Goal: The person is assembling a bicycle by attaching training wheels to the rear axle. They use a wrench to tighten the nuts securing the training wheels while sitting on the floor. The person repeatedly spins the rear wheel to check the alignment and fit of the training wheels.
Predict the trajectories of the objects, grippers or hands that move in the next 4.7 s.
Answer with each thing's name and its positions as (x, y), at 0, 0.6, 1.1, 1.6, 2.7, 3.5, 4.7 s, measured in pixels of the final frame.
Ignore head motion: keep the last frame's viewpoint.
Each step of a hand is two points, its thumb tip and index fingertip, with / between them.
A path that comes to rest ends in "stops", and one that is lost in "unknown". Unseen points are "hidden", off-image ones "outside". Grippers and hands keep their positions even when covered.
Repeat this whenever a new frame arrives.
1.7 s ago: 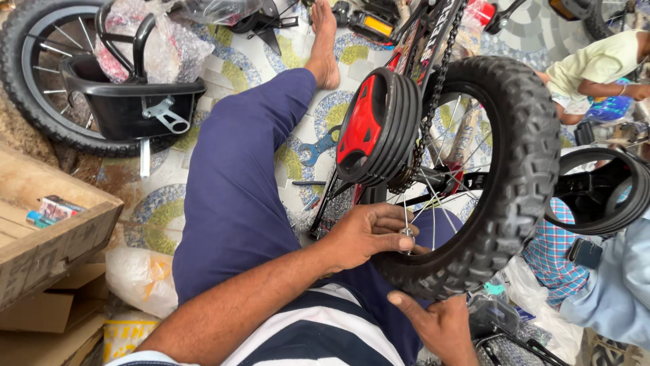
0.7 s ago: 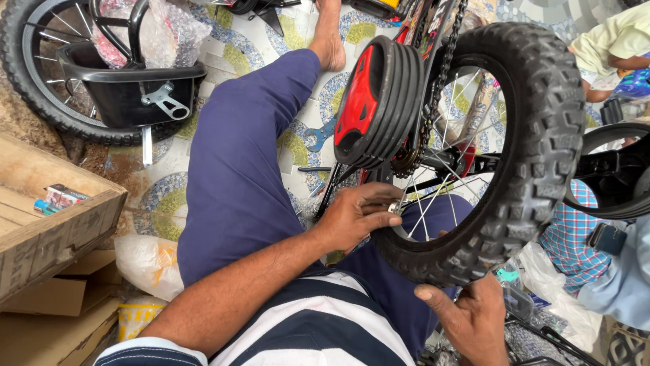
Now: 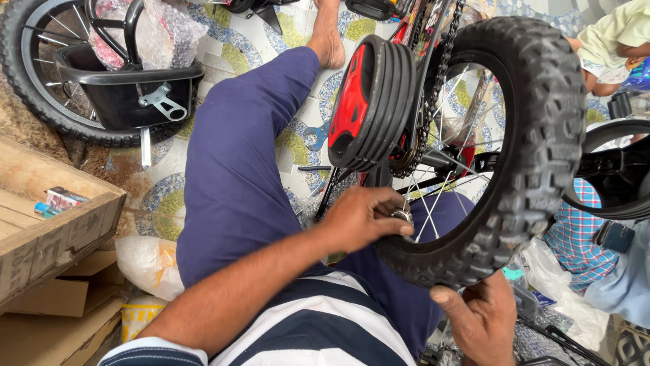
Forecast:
red and black child's bicycle with training wheels: (449, 132) (446, 135) (440, 138) (440, 136) (445, 132) (451, 113) (423, 125)
small round metal spoke wrench: (402, 217) (405, 218) (396, 213) hidden (399, 210) (423, 206) hidden
left hand: (408, 231)/(405, 210) (410, 232)/(422, 202) (408, 230)/(415, 192) (389, 190)/(392, 171) (402, 223)/(400, 202) (517, 253)/(452, 144) (462, 231)/(424, 148)
right hand: (437, 291)/(453, 261) (416, 227)/(427, 206) (407, 215)/(409, 200) (419, 219)/(422, 204) (414, 218)/(410, 207) (423, 211)/(429, 208) (373, 198)/(383, 173)

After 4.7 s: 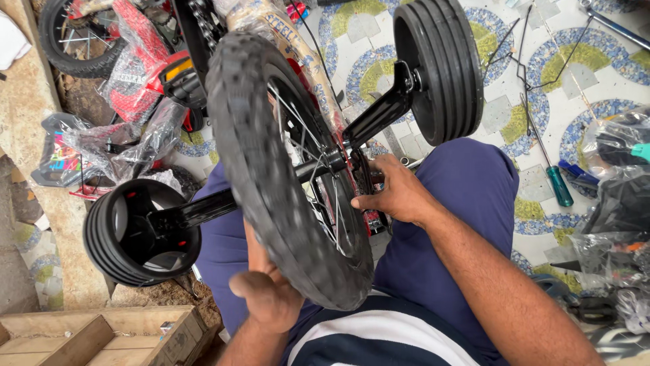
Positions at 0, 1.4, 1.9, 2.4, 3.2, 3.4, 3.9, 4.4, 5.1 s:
red and black child's bicycle with training wheels: (305, 142) (298, 152) (302, 153) (302, 152) (301, 151) (304, 143) (334, 129) (325, 132) (325, 125)
small round metal spoke wrench: hidden hidden hidden hidden hidden hidden (366, 208) (348, 212) (349, 207)
left hand: (231, 281)/(265, 191) (310, 268)/(309, 248) (261, 266)/(228, 185) (312, 270)/(314, 249) (322, 247)/(328, 236) (328, 220)/(337, 216) (329, 212)/(336, 200) (327, 212)/(330, 201) (318, 216)/(321, 202)
right hand: (354, 205)/(365, 169) (349, 211)/(363, 171) (352, 213)/(362, 176) (354, 208)/(367, 171) (357, 212)/(366, 171) (383, 202)/(380, 182) (386, 209)/(385, 186) (358, 211)/(358, 186) (365, 198)/(367, 180)

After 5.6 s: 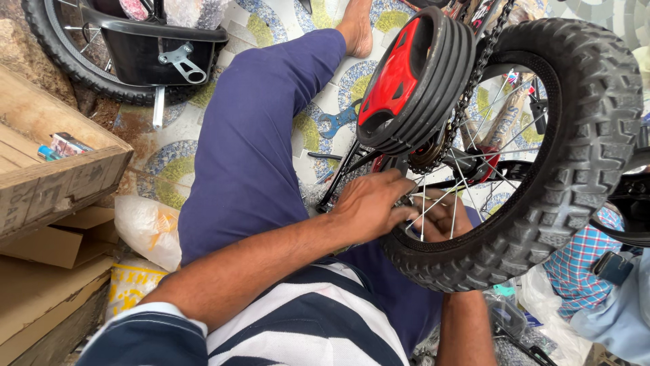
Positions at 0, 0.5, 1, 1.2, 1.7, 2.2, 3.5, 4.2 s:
red and black child's bicycle with training wheels: (482, 132) (468, 136) (471, 135) stops
small round metal spoke wrench: (406, 206) (412, 221) (407, 194) (401, 198) (405, 210) (411, 216) (402, 199) (402, 205)
left hand: (412, 214)/(410, 189) (413, 236)/(422, 212) (420, 212)/(411, 192) (406, 208)/(403, 192) (405, 220)/(414, 202) (406, 220)/(421, 206) (401, 208)/(407, 189) (409, 218)/(408, 192)
right hand: (413, 216)/(427, 192) (393, 278)/(418, 252) (389, 274)/(424, 253) (426, 280)/(465, 256) (437, 284)/(470, 259) (442, 288)/(474, 257) (482, 279)/(502, 254) (469, 278)/(496, 251)

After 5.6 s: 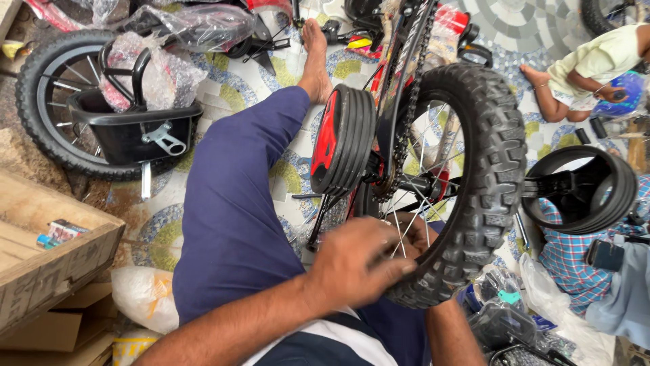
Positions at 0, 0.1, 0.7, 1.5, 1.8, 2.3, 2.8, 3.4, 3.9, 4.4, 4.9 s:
red and black child's bicycle with training wheels: (416, 163) (418, 163) (430, 162) (426, 158) (423, 161) (409, 165) (389, 157) (386, 142) (422, 145) (376, 142) (401, 151)
small round metal spoke wrench: hidden hidden (404, 236) (392, 227) (385, 227) (371, 228) (361, 230) hidden hidden hidden hidden
left hand: (406, 260)/(396, 234) (420, 317)/(421, 249) (364, 281)/(375, 241) (357, 261)/(372, 228) (355, 263)/(370, 229) (350, 266)/(356, 239) (343, 268)/(349, 241) (363, 304)/(356, 246) (524, 254)/(444, 140) (341, 240)/(328, 211) (455, 176)/(411, 114)
right hand: (392, 234)/(394, 223) (399, 233)/(403, 221) (408, 237)/(415, 224) (394, 231)/(399, 217) (387, 232)/(393, 216) (374, 240)/(381, 221) (354, 244)/(368, 222) (357, 243)/(361, 234) (384, 235)/(384, 219) (360, 226)/(367, 203) (357, 225)/(360, 213)

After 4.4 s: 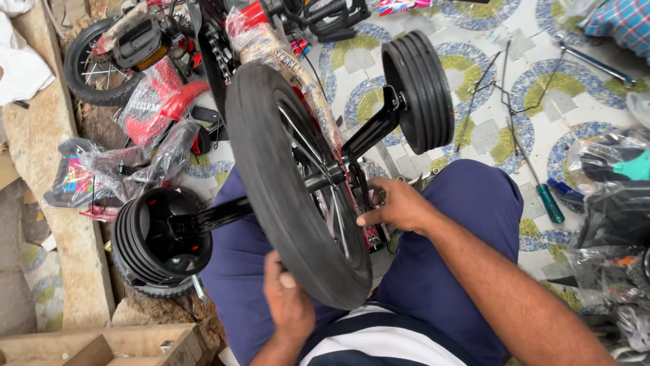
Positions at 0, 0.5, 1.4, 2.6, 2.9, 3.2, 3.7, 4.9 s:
red and black child's bicycle with training wheels: (305, 158) (301, 164) (294, 169) (297, 173) (313, 155) (342, 144) (347, 140) (352, 145)
left hand: (290, 274)/(295, 244) (205, 239)/(230, 169) (218, 246)/(217, 182) (310, 287)/(316, 249) (318, 239)/(299, 234) (328, 236)/(307, 223) (320, 173)/(303, 160) (309, 172)/(291, 148)
right hand: (360, 223)/(364, 193) (354, 225)/(363, 207) (350, 227)/(362, 208) (357, 229)/(360, 207) (382, 215)/(380, 202) (413, 213)/(412, 201) (451, 202)/(454, 190) (477, 206)/(484, 195)

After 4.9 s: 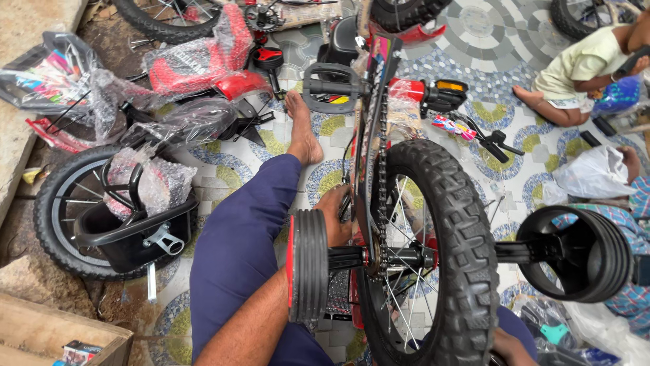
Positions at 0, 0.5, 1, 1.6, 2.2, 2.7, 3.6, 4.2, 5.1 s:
red and black child's bicycle with training wheels: (401, 213) (396, 211) (396, 212) (412, 217) (406, 216) (401, 212) (404, 207) (409, 206) (420, 208)
small round metal spoke wrench: hidden hidden hidden hidden (512, 333) (528, 352) outside outside (405, 283)
left hand: (351, 217)/(348, 187) (350, 214)/(347, 192) (348, 217)/(348, 193) (349, 276)/(352, 236) (368, 277)/(353, 235) (364, 276)/(350, 233) (364, 280)/(344, 245) (366, 280)/(344, 242) (380, 351)/(376, 306)
right hand: (487, 320)/(484, 309) (496, 331)/(491, 318) (495, 328)/(490, 312) outside/(428, 334) (483, 315)/(487, 303) (411, 358)/(417, 340) (527, 343)/(528, 348) outside/(494, 345) (407, 280)/(407, 269)

